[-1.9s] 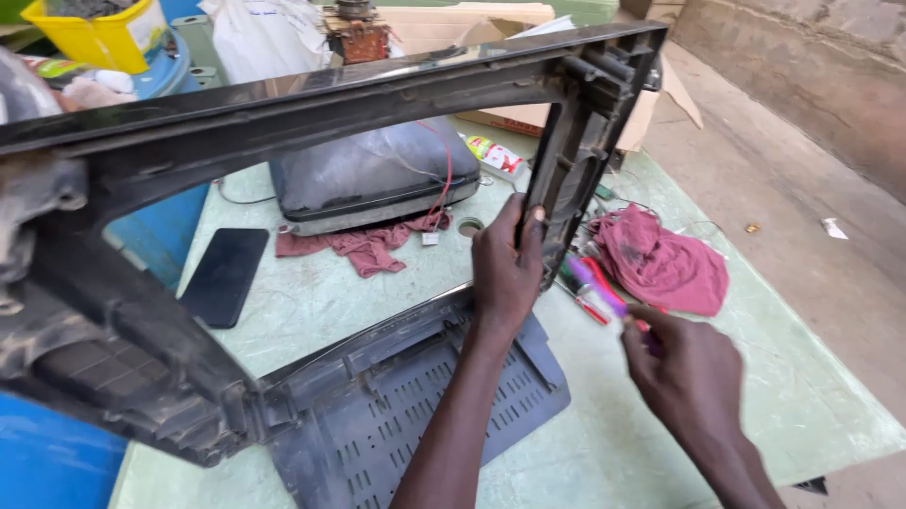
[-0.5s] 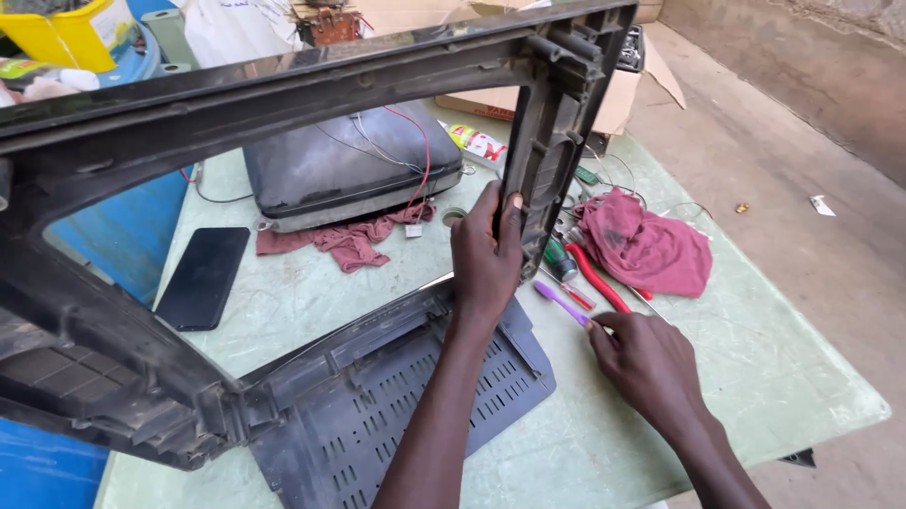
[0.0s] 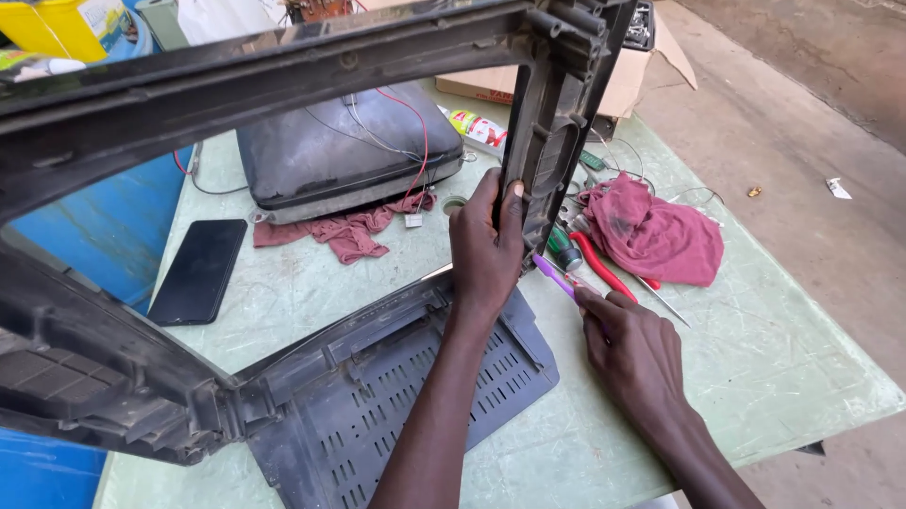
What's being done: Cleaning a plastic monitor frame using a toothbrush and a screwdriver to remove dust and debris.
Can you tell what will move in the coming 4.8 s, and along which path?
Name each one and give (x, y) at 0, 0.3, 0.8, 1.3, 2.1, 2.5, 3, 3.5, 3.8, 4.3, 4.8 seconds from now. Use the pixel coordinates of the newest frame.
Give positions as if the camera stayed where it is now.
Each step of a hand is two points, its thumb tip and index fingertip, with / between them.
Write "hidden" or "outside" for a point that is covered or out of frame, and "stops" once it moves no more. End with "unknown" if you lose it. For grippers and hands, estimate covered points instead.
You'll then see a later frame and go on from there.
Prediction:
black plastic monitor frame: (347, 336) (347, 338) (349, 334) (347, 334) (351, 338) (347, 340) (350, 346) (347, 347) (352, 354) stops
purple toothbrush: (569, 290) (567, 291) (557, 294) (562, 288) (567, 267) (575, 266) (560, 255) (569, 259) (606, 217) (555, 202) (552, 193)
left hand: (519, 186)/(523, 202) (515, 187)/(523, 178) (511, 187)/(522, 175) (511, 187)/(520, 177) (514, 186)/(511, 165) (499, 188)/(507, 232) (498, 185)/(517, 236) (503, 187)/(511, 236) (509, 192)/(513, 235) (500, 179)/(524, 228) (504, 189)/(529, 230)
right hand: (593, 316)/(578, 293) (589, 318)/(574, 298) (580, 313)/(567, 302) (579, 317)/(566, 305) (579, 290)/(573, 278) (598, 287)/(593, 274) (581, 285)/(580, 270) (594, 278)/(590, 257) (620, 225)/(628, 212) (562, 181)/(547, 189) (558, 174)/(544, 190)

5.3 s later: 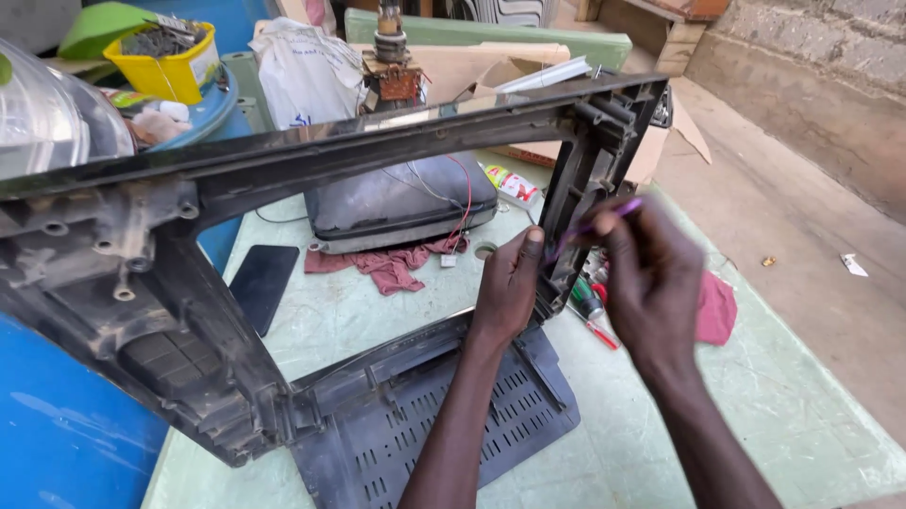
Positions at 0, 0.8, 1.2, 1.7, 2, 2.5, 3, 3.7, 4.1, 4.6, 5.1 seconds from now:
purple toothbrush: (590, 226) (595, 323) (586, 303) (555, 278) (545, 277) (554, 248) (550, 260) (585, 225) (581, 214) (625, 200) (618, 187)
left hand: (538, 233)/(532, 270) (548, 235)/(554, 265) (538, 230)/(534, 271) (536, 227)/(533, 264) (531, 223)/(538, 262) (536, 226)/(538, 265) (537, 229)/(530, 268) (541, 230)/(531, 269) (539, 230)/(543, 268) stops
right hand: (612, 202)/(596, 216) (611, 353)/(610, 344) (582, 337)/(580, 352) (561, 307)/(560, 325) (546, 310)/(542, 326) (551, 285)/(545, 318) (551, 288)/(551, 317) (587, 263)/(564, 293) (584, 246)/(568, 282) (641, 232)/(621, 222) (648, 203)/(633, 205)

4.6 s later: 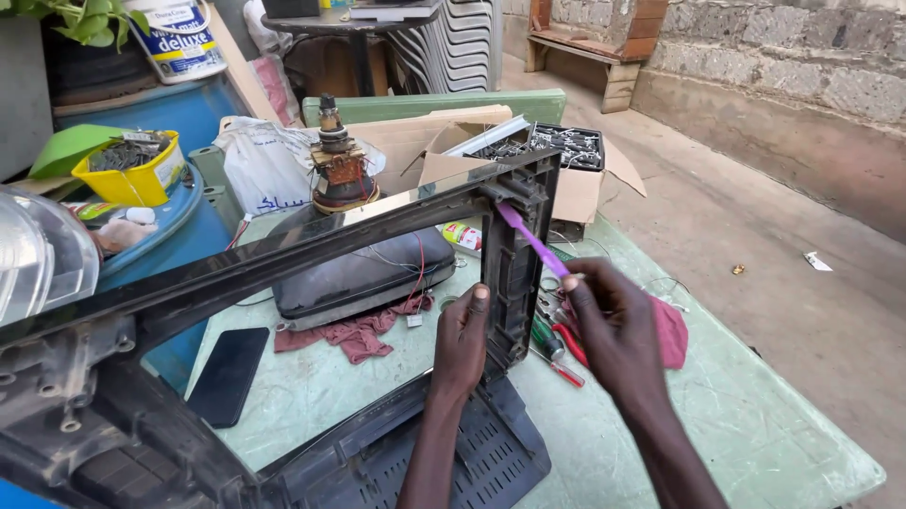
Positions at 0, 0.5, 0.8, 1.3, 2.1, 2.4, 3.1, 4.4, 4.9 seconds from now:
black plastic monitor frame: (354, 428) (350, 434) (350, 434) (350, 434) (363, 448) (369, 438) (353, 442) (357, 445) (359, 453)
purple toothbrush: (546, 256) (537, 246) (545, 235) (550, 233) (531, 275) (521, 278) (455, 276) (432, 285) (458, 282)
left hand: (475, 292)/(504, 319) (475, 291)/(502, 321) (476, 292)/(499, 327) (485, 295)/(486, 331) (340, 209)/(343, 174) (353, 239)/(297, 231) (333, 217)/(293, 238) (307, 210)/(294, 249) (310, 214)/(301, 258)
right hand: (565, 283)/(548, 275) (565, 257)/(553, 261) (578, 251)/(563, 248) (578, 245)/(574, 248) (550, 316)/(540, 311) (535, 321)/(530, 267) (482, 317)/(472, 276) (452, 328)/(444, 292) (463, 316)/(460, 285)

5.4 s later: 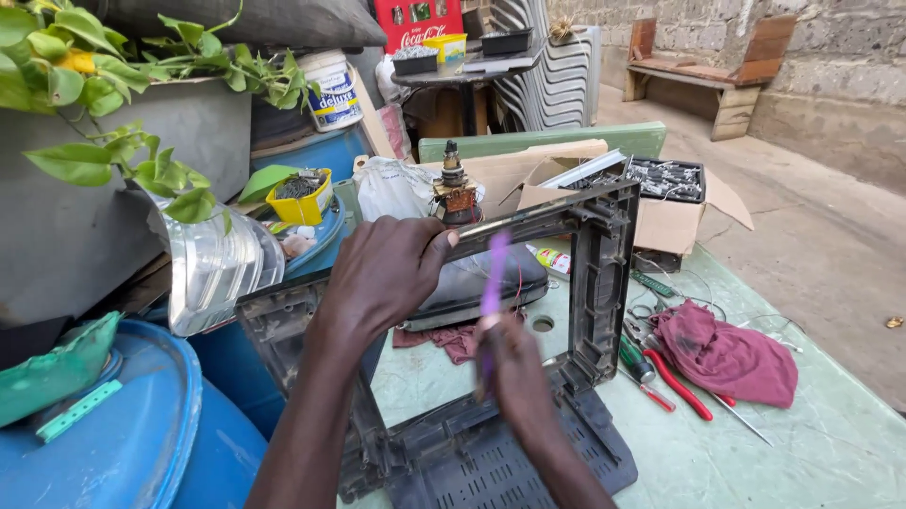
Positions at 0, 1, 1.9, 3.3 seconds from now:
black plastic monitor frame: (473, 410) (472, 403) (477, 402) (460, 311)
purple toothbrush: (491, 297) (499, 290) (459, 279) hidden
left hand: (452, 228)/(446, 253) (443, 221)/(436, 249) (447, 224)/(445, 251) (191, 437)/(298, 385)
right hand: (503, 312)/(482, 336) (506, 301)/(474, 322) (465, 274)/(441, 293) (690, 292)/(679, 273)

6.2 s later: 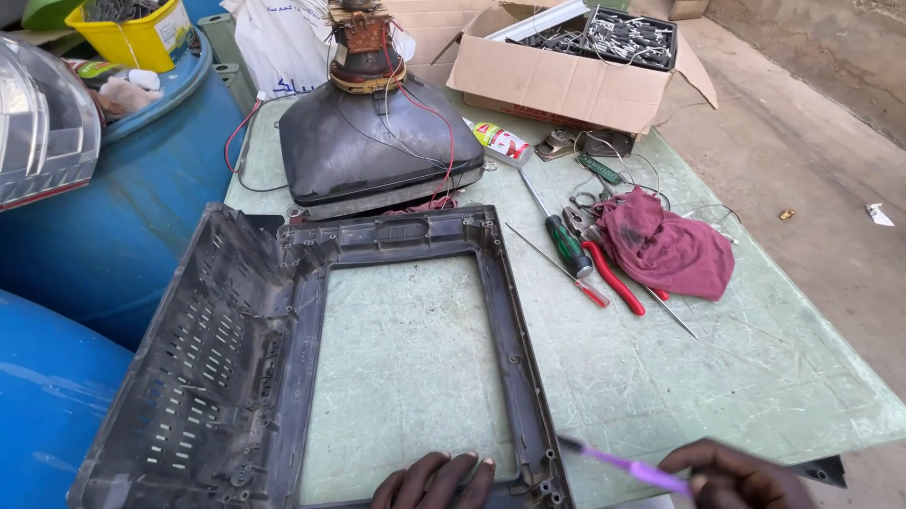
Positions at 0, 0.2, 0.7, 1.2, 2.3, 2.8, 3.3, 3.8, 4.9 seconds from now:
purple toothbrush: (637, 469) (626, 350) (533, 316) stops
red-handled screwdriver: (569, 276) (569, 276) (562, 273) (618, 260) (538, 255) (542, 284) (544, 265) (574, 306) (562, 361)
left hand: (508, 500)/(489, 456) (490, 481)/(492, 453) (501, 501)/(488, 475) (524, 477)/(516, 433) (528, 464)/(534, 427) (524, 461)/(533, 428) (526, 465)/(535, 429) (523, 465)/(533, 430) (523, 474)/(530, 429)
right hand: (706, 466)/(673, 464) (664, 372)/(642, 356) (578, 293)/(594, 294) (625, 247)/(627, 245) (514, 278)/(531, 300) (518, 302)/(536, 328) (518, 286)/(533, 308) (541, 327)/(550, 351) (533, 369)/(536, 379)

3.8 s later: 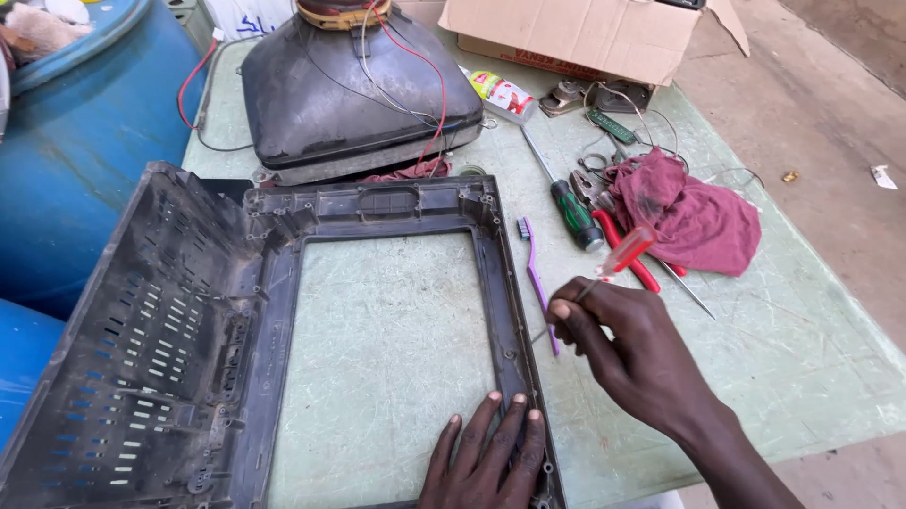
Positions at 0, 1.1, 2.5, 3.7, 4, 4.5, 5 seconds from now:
red-handled screwdriver: (596, 283) (579, 347) (586, 305) (634, 375) (630, 395) (658, 382) (690, 446)
left hand: (529, 456)/(539, 415) (528, 466)/(536, 415) (540, 480)/(528, 459) (537, 472)/(546, 434) (533, 471)/(546, 434) (542, 476)/(547, 432) (535, 474)/(548, 432)
right hand: (553, 305)/(562, 332) (543, 353)/(545, 363) (550, 318)/(553, 345) (584, 391)/(585, 402) (587, 395)/(590, 407) (600, 405)/(604, 423) (629, 449)/(616, 453)

